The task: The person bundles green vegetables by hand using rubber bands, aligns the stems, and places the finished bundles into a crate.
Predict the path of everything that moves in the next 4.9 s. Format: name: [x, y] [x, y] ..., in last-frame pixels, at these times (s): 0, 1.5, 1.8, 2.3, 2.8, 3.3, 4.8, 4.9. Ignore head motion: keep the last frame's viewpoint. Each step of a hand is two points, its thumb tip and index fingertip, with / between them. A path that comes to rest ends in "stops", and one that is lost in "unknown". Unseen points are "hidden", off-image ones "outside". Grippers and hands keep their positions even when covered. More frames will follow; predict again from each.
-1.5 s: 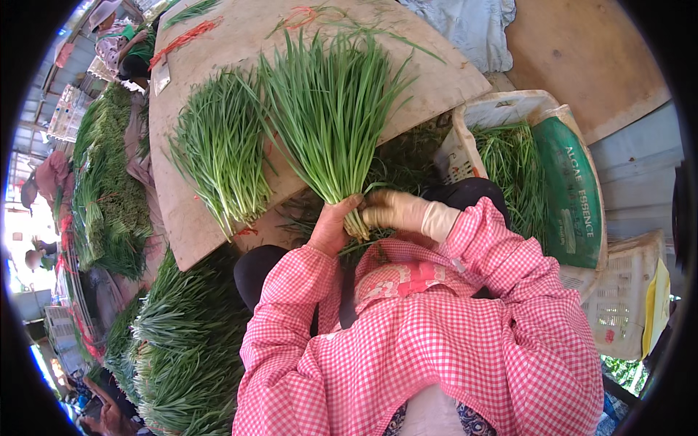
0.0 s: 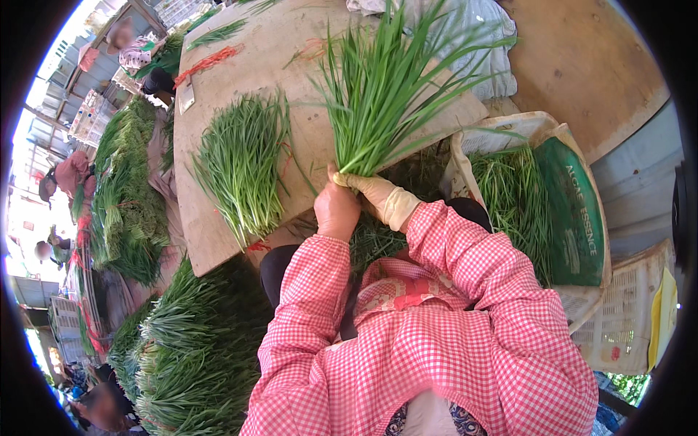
bunch of green chives: [373, 107] [375, 149] [371, 152] [373, 152] [379, 156] [377, 164] [356, 164] [356, 162]
left hand: [353, 190]/[326, 164] [400, 219]/[392, 198] [396, 216]/[394, 199] [396, 216]/[395, 199] [401, 222]/[394, 206] [391, 224]/[398, 220] [378, 231]/[383, 221] [379, 232]/[384, 222]
right hand: [338, 176]/[333, 173] [392, 194]/[400, 205] [413, 203]/[412, 218] [396, 233]/[399, 252] [390, 197]/[383, 202] [393, 202]/[390, 201] [363, 166]/[366, 150] [359, 170]/[371, 152]

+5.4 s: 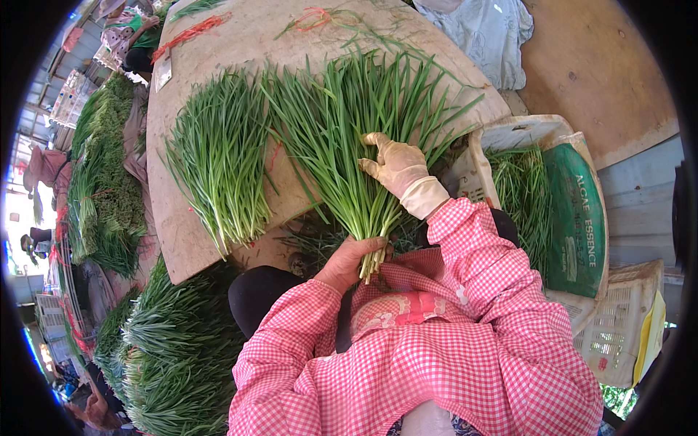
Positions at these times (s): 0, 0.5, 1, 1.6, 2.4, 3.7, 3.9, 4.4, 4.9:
bunch of green chives: [356, 153] [357, 153] [356, 154] [360, 153] [362, 154] [366, 161] [366, 163] [367, 157] [377, 159]
left hand: [382, 241]/[386, 227] [381, 241]/[387, 225] [382, 241]/[388, 225] [385, 241]/[389, 228] [378, 233]/[386, 226] [386, 245]/[393, 234] [385, 245]/[391, 233] [389, 239]/[392, 228] [398, 257]/[400, 234]
right hand: [362, 165]/[372, 143] [375, 156]/[386, 156] [375, 157]/[377, 163] [443, 162]/[426, 158] [388, 221]/[399, 216] [391, 254]/[392, 255] [390, 256]/[391, 259] [413, 267]/[412, 259] [390, 195]/[385, 186]

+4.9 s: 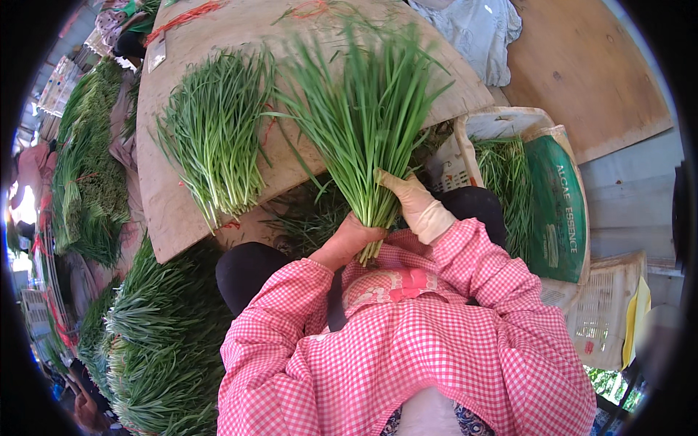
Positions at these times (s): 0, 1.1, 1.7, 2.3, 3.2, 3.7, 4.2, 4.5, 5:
bunch of green chives: [369, 136] [372, 139] [384, 148] [388, 130] [387, 123] [383, 128] [382, 125] [395, 123] [382, 131]
single long chive leaf: [299, 156] [299, 156] [299, 156] [299, 156] [339, 238] [378, 312] hidden hidden hidden
left hand: [387, 231]/[388, 210] [387, 235]/[389, 212] [385, 239]/[391, 215] [393, 237]/[391, 211] [395, 234]/[396, 216] [389, 220]/[391, 195] [381, 219]/[375, 192] [382, 216]/[376, 193] [381, 214]/[381, 195]
right hand: [381, 169]/[375, 163] [435, 147]/[445, 107] [517, 122]/[510, 98] [336, 177]/[298, 156] [339, 133]/[339, 131] [469, 276]/[453, 274] [397, 201]/[398, 178] [353, 190]/[346, 160] [373, 250]/[375, 265]

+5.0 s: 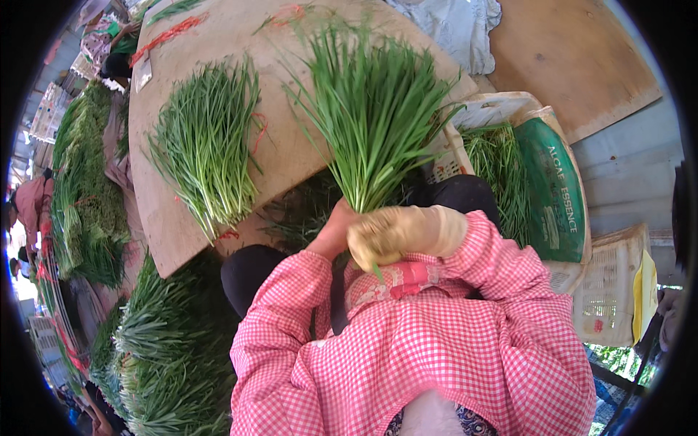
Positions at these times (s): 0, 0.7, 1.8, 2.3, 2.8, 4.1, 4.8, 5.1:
bunch of green chives: [369, 129] [350, 122] [354, 133] [358, 127] [343, 137] [345, 145] [367, 135] [359, 141]
left hand: [375, 210]/[374, 193] [375, 195]/[376, 185] [375, 217]/[394, 205] [380, 205]/[396, 202] [358, 207]/[380, 200] [356, 206]/[382, 199] [384, 229]/[386, 221] [382, 218]/[388, 215]
right hand: [365, 245]/[370, 261] [387, 239]/[395, 234] [392, 174]/[357, 195] [355, 187]/[365, 165] [369, 184]/[360, 174] [380, 181]/[370, 204] [394, 99]/[401, 99] [417, 163]/[421, 164]

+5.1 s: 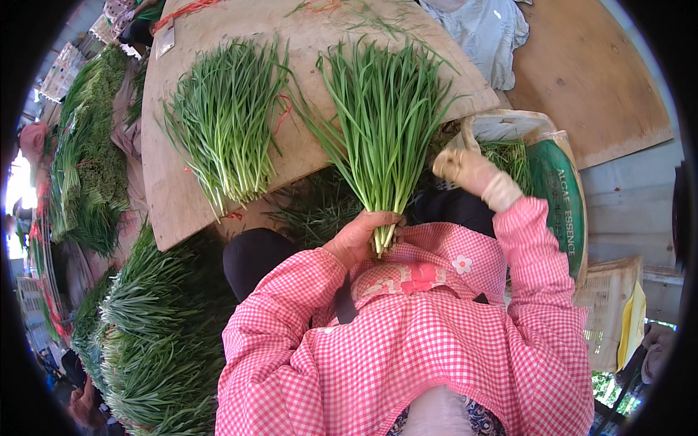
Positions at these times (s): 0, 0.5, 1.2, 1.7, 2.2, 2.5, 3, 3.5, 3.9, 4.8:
bunch of green chives: [384, 136] [385, 134] [383, 132] [383, 131] [388, 138] [389, 136] [386, 114] [400, 134] [368, 144] [330, 122]
left hand: [397, 215]/[402, 213] [402, 218]/[403, 209] [393, 205]/[403, 209] [390, 199]/[403, 197] [393, 208]/[408, 214] [399, 206]/[416, 218] [398, 185]/[392, 154] [388, 173]/[411, 169] [362, 156]/[414, 147] [361, 149]/[375, 137]
right hand: [436, 167]/[439, 168] [380, 180]/[392, 177] [397, 245]/[394, 236] [478, 174]/[466, 168] [408, 194]/[368, 199] [397, 194]/[368, 190] [390, 199]/[384, 181] [422, 185]/[401, 185] [410, 213]/[378, 231] [425, 219]/[425, 186]

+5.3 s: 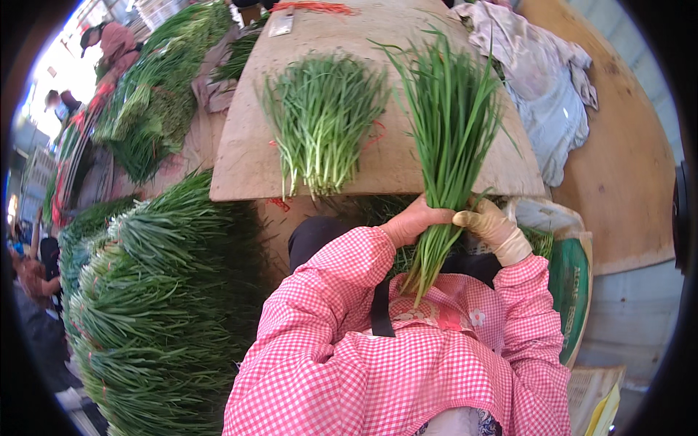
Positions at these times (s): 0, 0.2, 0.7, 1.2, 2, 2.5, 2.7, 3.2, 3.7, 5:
bunch of green chives: [449, 158] [451, 141] [353, 97] [331, 130] [328, 125] stops
red tie band: [376, 132] [376, 132] [376, 132] [376, 132] [376, 132] [376, 132] [376, 132] [376, 132] [377, 136] [340, 132]
left hand: [459, 217]/[466, 198] [451, 205]/[459, 179] [352, 99]/[350, 95] [345, 122]/[303, 94] [341, 137]/[309, 97] [343, 139]/[307, 102] [342, 139]/[305, 102] [338, 138]/[304, 100] [337, 138]/[305, 101] [262, 134]/[255, 124]
right hand: [457, 218]/[445, 195] [453, 180]/[440, 166] [352, 83]/[350, 91] [326, 97]/[333, 109] [288, 311]/[265, 290] [333, 333]/[321, 320] [353, 224]/[352, 216] [363, 187]/[366, 185] [383, 133]/[378, 139] [346, 143]/[341, 134]

